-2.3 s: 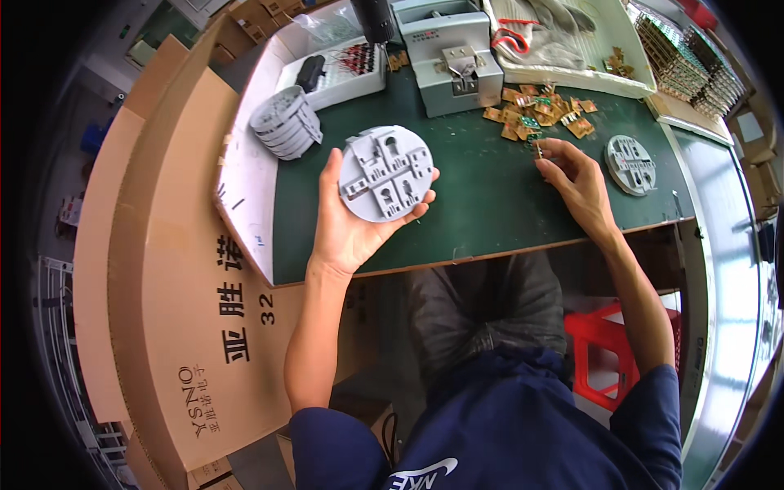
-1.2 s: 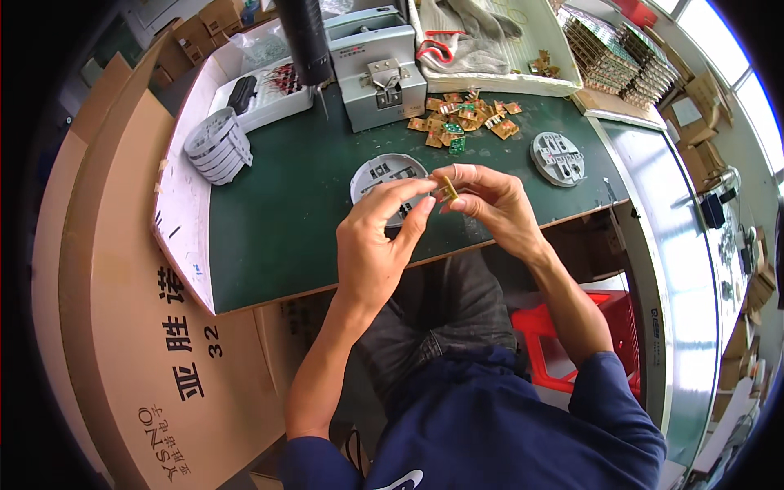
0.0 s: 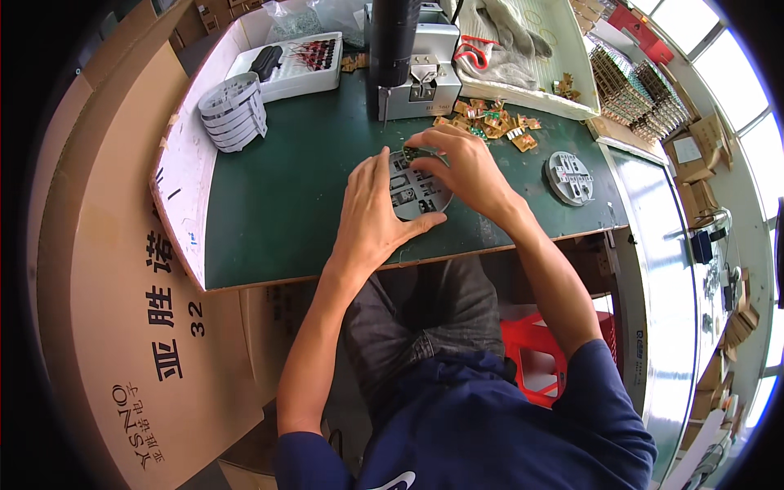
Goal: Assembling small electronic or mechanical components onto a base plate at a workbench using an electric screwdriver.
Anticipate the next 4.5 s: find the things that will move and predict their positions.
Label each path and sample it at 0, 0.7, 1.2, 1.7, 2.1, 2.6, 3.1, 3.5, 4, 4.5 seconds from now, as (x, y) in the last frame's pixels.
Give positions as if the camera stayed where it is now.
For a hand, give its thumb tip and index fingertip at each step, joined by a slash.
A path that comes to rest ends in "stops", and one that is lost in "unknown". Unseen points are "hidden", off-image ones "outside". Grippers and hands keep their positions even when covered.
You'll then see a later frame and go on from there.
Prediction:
black electric screwdriver: (393, 39) (393, 39) (344, 5) outside (447, 25) (443, 52) (414, 58) (418, 53) (366, 4) (366, 4)
round gray plastic base plate: (416, 185) (410, 187) (419, 184) (420, 178) (420, 178) (424, 176) (423, 174) (425, 171) (410, 185) (633, 147)
small green and tan circuit board: (415, 154) (407, 161) (409, 162) (409, 162) (409, 162) (409, 162) (409, 162) (409, 162) (393, 158) hidden
left hand: (434, 218)/(384, 148) (434, 218)/(394, 158) (438, 220)/(392, 163) (437, 218)/(393, 162) (436, 218)/(393, 162) (439, 216)/(396, 159) (437, 218)/(395, 160) (437, 216)/(395, 159) (430, 232)/(374, 151) (344, 140)/(307, 68)
right hand: (420, 161)/(414, 140) (432, 179)/(415, 159) outside outside outside/(428, 2) (408, 35)/(421, 42) (376, 56)/(390, 46) (373, 56)/(386, 47) (433, 69)/(409, 68) (530, 171)/(525, 114)

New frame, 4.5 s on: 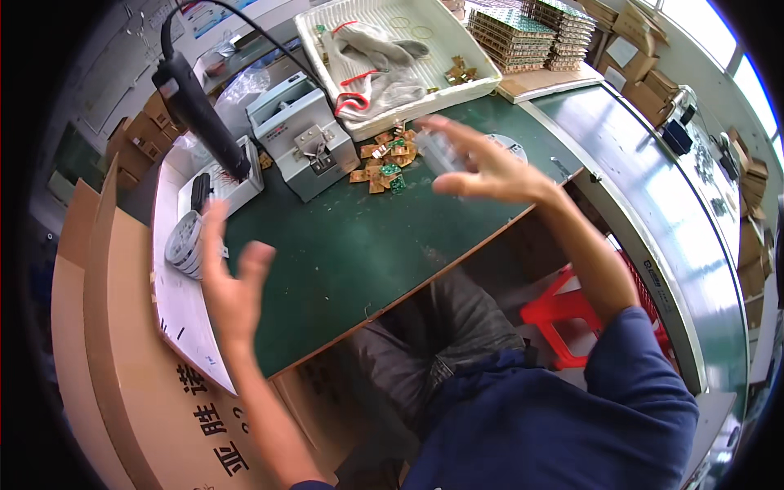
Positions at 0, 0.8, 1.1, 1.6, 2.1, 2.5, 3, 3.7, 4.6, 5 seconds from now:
round gray plastic base plate: (441, 153) (614, 155) (616, 197) stops
round gray plastic base plate: (507, 152) (612, 165) (610, 204) stops
round gray plastic base plate: (184, 239) (188, 229) (185, 237) (216, 276) (297, 280) (302, 282) (415, 348) hidden hidden hidden
round gray plastic base plate: hidden hidden hidden hidden hidden hidden hidden hidden (204, 249) (251, 314)
round gray plastic base plate: hidden hidden hidden (187, 248) (187, 248) (187, 248) (187, 248) (187, 248) (185, 239) (239, 248)
small green and tan circuit board: hidden hidden hidden (408, 173) (424, 189) (425, 192) (418, 167) (412, 168) (434, 169) (443, 170)
left hand: (269, 252)/(217, 206) (201, 228)/(175, 214) (199, 248)/(179, 227) (158, 276)/(211, 242) (227, 277)/(299, 247) (234, 280)/(303, 250) (366, 319)/(428, 314) (413, 350)/(420, 335) (195, 247)/(180, 232) (258, 243)/(220, 235)
right hand: (435, 189)/(413, 133) (605, 163)/(610, 126) (483, 155)/(464, 135) (427, 185)/(402, 174) (436, 194)/(422, 182) (437, 196)/(423, 184) (428, 177)/(420, 156) (427, 173)/(420, 153) (440, 180)/(429, 161) (431, 187)/(425, 162)

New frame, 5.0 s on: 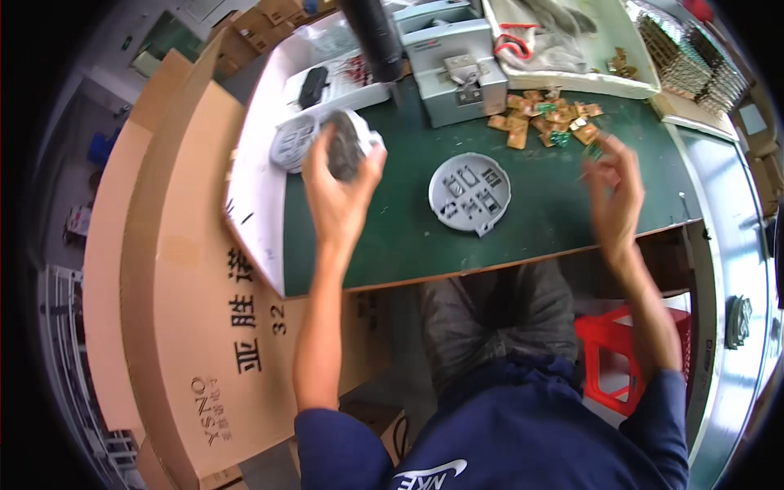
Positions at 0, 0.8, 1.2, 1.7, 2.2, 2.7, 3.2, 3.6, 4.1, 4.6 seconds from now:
black electric screwdriver: (374, 37) (374, 37) (374, 37) (374, 37) (374, 37) (374, 37) (374, 37) (374, 37) (374, 37) (453, 20)
round gray plastic base plate: (350, 146) (289, 213) (319, 206) (471, 196) (472, 188) (472, 188) (481, 201) stops
small green and tan circuit board: (594, 154) (392, 204) (427, 181) (536, 161) (524, 195) (507, 199) (479, 167) stops
left hand: (377, 147)/(332, 127) (218, 247)/(280, 171) (246, 225)/(322, 168) (503, 223)/(460, 173) (512, 214)/(510, 195) (500, 227)/(484, 191) (507, 228)/(461, 161) (508, 227)/(462, 168) (511, 229)/(466, 174) (511, 229)/(466, 174)
right hand: (576, 166)/(580, 138) (398, 211)/(388, 183) (430, 195)/(424, 166) (544, 174)/(528, 151) (529, 208)/(508, 182) (514, 211)/(499, 190) (487, 177)/(482, 155) (497, 187)/(486, 165) outside outside

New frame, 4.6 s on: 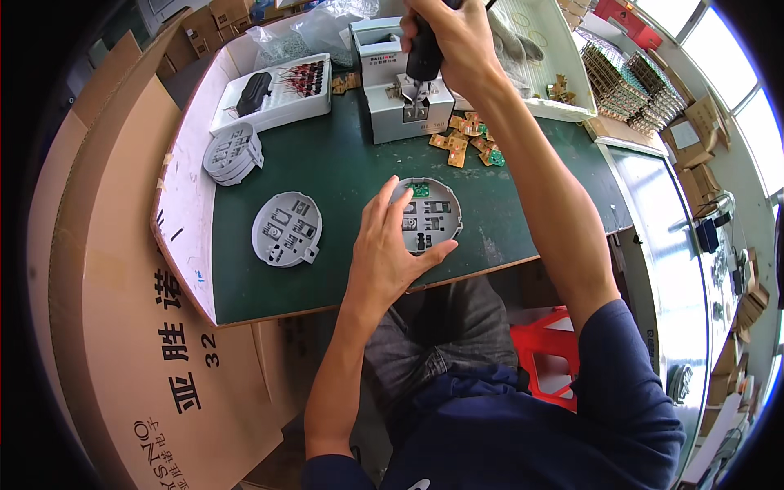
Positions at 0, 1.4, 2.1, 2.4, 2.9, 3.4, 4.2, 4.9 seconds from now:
black electric screwdriver: (429, 37) (441, 88) (418, 66) (404, 38) (361, 1) stops
round gray plastic base plate: (287, 229) (287, 229) (287, 229) (287, 229) (287, 229) (295, 226) (306, 217) (349, 217)
round gray plastic base plate: (426, 216) (427, 215) (425, 214) (414, 218) (503, 196) (581, 191) stops
left hand: (451, 245)/(405, 193) (447, 244)/(407, 189) (447, 240)/(404, 184) (444, 244)/(391, 178) (422, 266)/(381, 169) (303, 273)/(296, 192) (248, 210)/(318, 172) (277, 195)/(366, 173)
right hand: outside (391, 92)/(396, 68) (370, 92)/(372, 66) (414, 81)/(403, 68) (517, 191)/(486, 162) (522, 174)/(518, 137) (511, 179)/(511, 157) (508, 184)/(509, 161)

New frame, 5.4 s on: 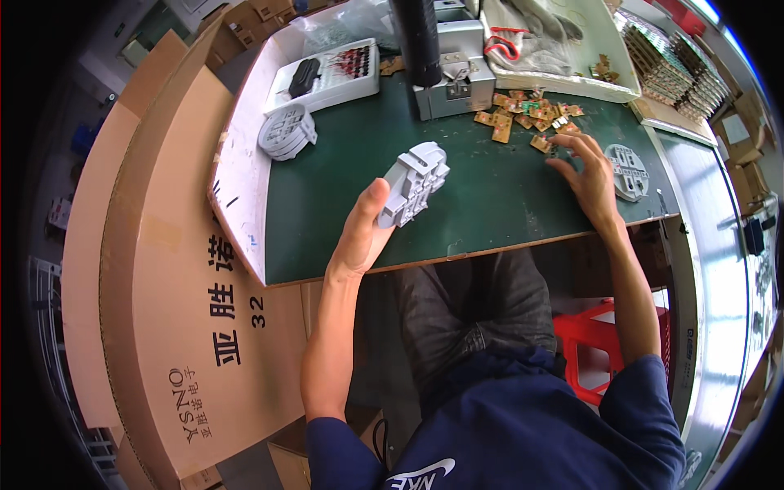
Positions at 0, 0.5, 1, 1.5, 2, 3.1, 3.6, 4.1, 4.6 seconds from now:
round gray plastic base plate: (413, 185) (487, 281) hidden hidden hidden hidden hidden hidden hidden
round gray plastic base plate: (284, 129) (284, 129) (284, 129) (287, 127) (290, 110) (459, 180) (462, 172) stops
small green and tan circuit board: (555, 151) (540, 137) (537, 141) (544, 150) (546, 154) (541, 153) (519, 178) (503, 195) (506, 199)
left hand: (368, 176)/(421, 159) (468, 249)/(503, 266) (465, 306)/(464, 293) (305, 122)/(271, 111) (280, 96)/(289, 88) (485, 196)/(448, 156) (510, 193)/(499, 166) (498, 207)/(498, 168) (495, 209)/(494, 193)
right hand: (552, 159)/(553, 135) (526, 147)/(532, 123) (533, 150)/(541, 127) (540, 162)/(542, 138) (545, 166)/(545, 141) (536, 171)/(536, 142) (514, 198)/(510, 165) (513, 199)/(487, 183) (508, 214)/(492, 188)

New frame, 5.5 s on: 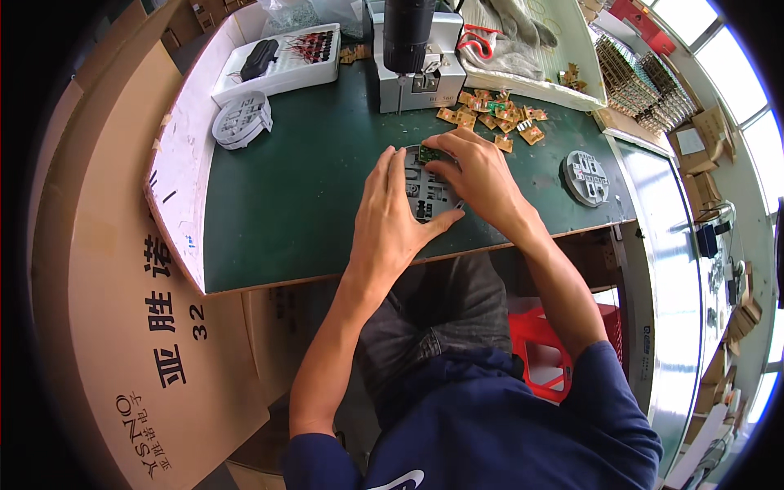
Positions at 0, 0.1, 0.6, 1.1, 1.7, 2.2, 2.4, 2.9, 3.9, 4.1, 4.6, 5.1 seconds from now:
black electric screwdriver: (407, 34) (407, 34) (407, 34) (407, 34) (415, 18) (435, 12) (456, 22) (447, 8) (447, 52) (441, 55) (429, 48) outside
right hand: (432, 166)/(430, 143) (431, 165)/(429, 141) (444, 170)/(436, 151) (446, 171)/(434, 155) outside outside (418, 1)/(431, 15) outside (404, 47)/(412, 49) (393, 60)/(399, 35) (380, 67)/(388, 44) (439, 61)/(426, 55)

